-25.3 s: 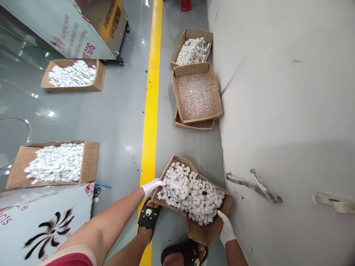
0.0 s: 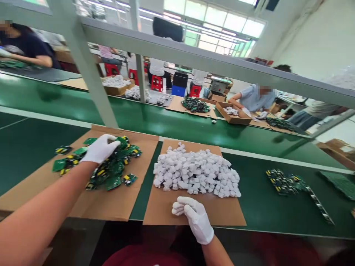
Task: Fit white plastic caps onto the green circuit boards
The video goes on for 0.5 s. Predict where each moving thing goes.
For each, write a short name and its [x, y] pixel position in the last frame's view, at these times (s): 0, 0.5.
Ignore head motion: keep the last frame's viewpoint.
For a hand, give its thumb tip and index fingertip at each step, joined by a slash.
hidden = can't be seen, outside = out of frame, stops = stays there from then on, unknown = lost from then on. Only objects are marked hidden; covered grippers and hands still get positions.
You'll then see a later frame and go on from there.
green circuit board: [119, 143] [114, 135]
left hand: [121, 141]/[119, 140] [116, 135]/[112, 135]
right hand: [188, 208]/[182, 200] [222, 197]/[219, 190]

